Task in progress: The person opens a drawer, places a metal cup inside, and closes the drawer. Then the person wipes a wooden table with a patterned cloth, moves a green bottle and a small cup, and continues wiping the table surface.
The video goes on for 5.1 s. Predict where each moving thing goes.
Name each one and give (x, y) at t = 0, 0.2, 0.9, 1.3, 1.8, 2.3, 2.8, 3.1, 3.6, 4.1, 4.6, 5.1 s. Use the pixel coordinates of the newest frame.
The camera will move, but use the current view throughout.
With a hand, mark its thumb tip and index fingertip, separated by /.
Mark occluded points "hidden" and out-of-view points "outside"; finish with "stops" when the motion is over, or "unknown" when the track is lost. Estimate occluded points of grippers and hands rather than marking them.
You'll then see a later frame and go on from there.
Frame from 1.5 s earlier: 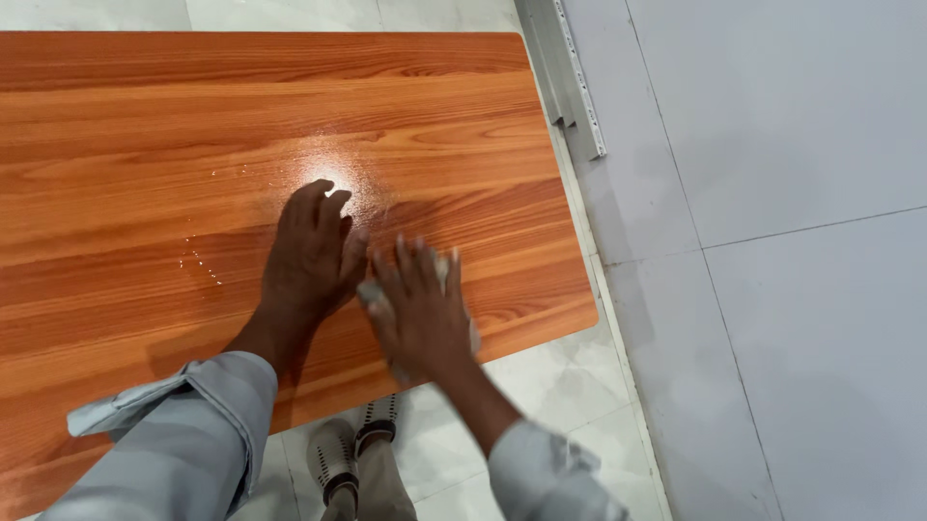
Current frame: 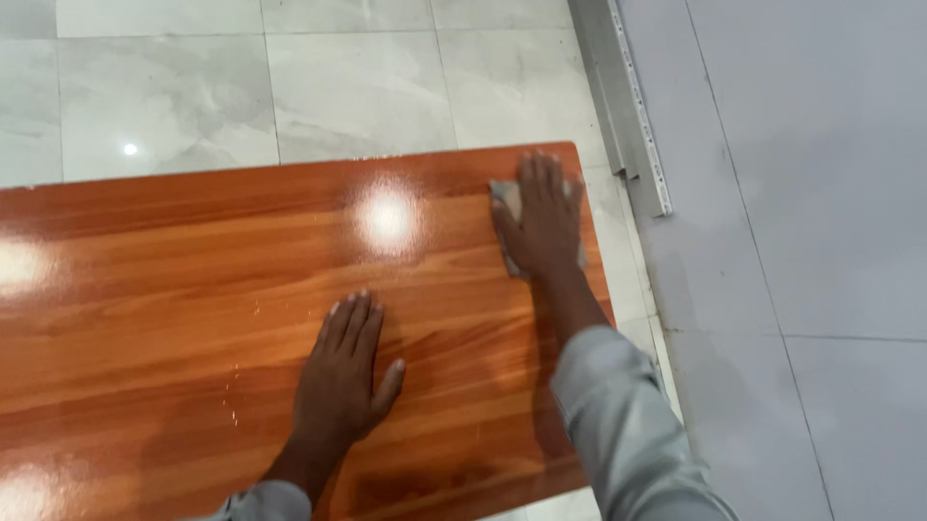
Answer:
grey patterned cloth: (536, 229) (542, 282) (418, 189) (549, 215) (425, 317) (430, 213) (547, 208) (541, 311) (475, 460) (280, 515) (315, 361) outside
left hand: (398, 360)/(375, 303) (399, 358)/(373, 303) (403, 363)/(374, 310) (399, 362)/(376, 309) (401, 368)/(369, 313) (406, 380)/(378, 310) (399, 370)/(375, 309) (403, 393)/(373, 318) (216, 495)/(166, 461) (157, 478)/(128, 440) (163, 474)/(136, 437) (164, 474)/(137, 433)
right hand: (495, 202)/(529, 155) (499, 257)/(537, 215) (366, 164)/(386, 120) (511, 187)/(544, 152) (376, 317)/(379, 273) (381, 198)/(389, 147) (508, 174)/(541, 141) (501, 281)/(536, 241) (437, 432)/(465, 379) outside/(242, 449) (250, 343)/(281, 280) outside/(218, 474)

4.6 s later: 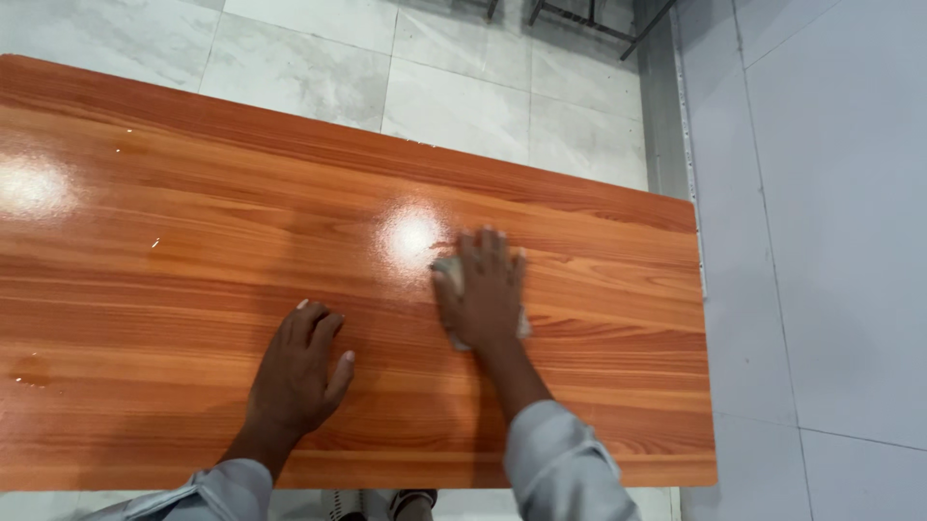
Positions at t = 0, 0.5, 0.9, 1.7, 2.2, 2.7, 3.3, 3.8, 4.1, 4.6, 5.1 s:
grey patterned cloth: (479, 301) (410, 438) (407, 269) (439, 439) (385, 295) (463, 181) (542, 275) (428, 355) (457, 220) (546, 323) (382, 437)
left hand: (348, 356)/(334, 320) (349, 357)/(333, 318) (354, 369)/(332, 317) (359, 372)/(336, 323) (369, 381)/(340, 313) (373, 381)/(346, 312) (366, 371)/(348, 310) (362, 370)/(343, 311) (361, 375)/(341, 315) (352, 359)/(338, 310) (328, 366)/(322, 328)
right hand: (438, 271)/(465, 230) (359, 423)/(389, 370) (361, 249)/(374, 206) (386, 423)/(415, 371) (341, 283)/(351, 234) (416, 157)/(439, 114) (498, 261)/(519, 219) (377, 364)/(370, 315) (413, 193)/(433, 152) (526, 292)/(554, 263) (343, 445)/(362, 394)

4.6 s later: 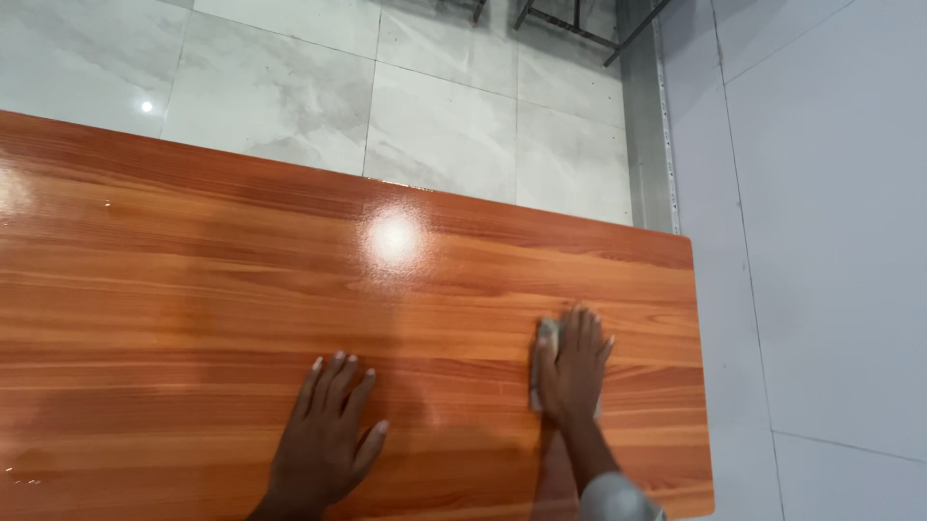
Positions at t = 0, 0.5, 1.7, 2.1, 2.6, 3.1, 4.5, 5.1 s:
grey patterned cloth: (565, 368) (410, 494) (422, 474) (378, 464) (318, 472) (290, 381) outside (91, 424)
left hand: (382, 421)/(365, 370) (358, 429)/(350, 388) (59, 473)/(0, 446) outside outside outside outside outside
right hand: (545, 337)/(570, 306) (371, 503)/(388, 449) (387, 475)/(414, 424) (334, 475)/(371, 414) outside/(276, 460) (245, 373)/(269, 309) outside/(79, 486) (40, 420)/(62, 351)

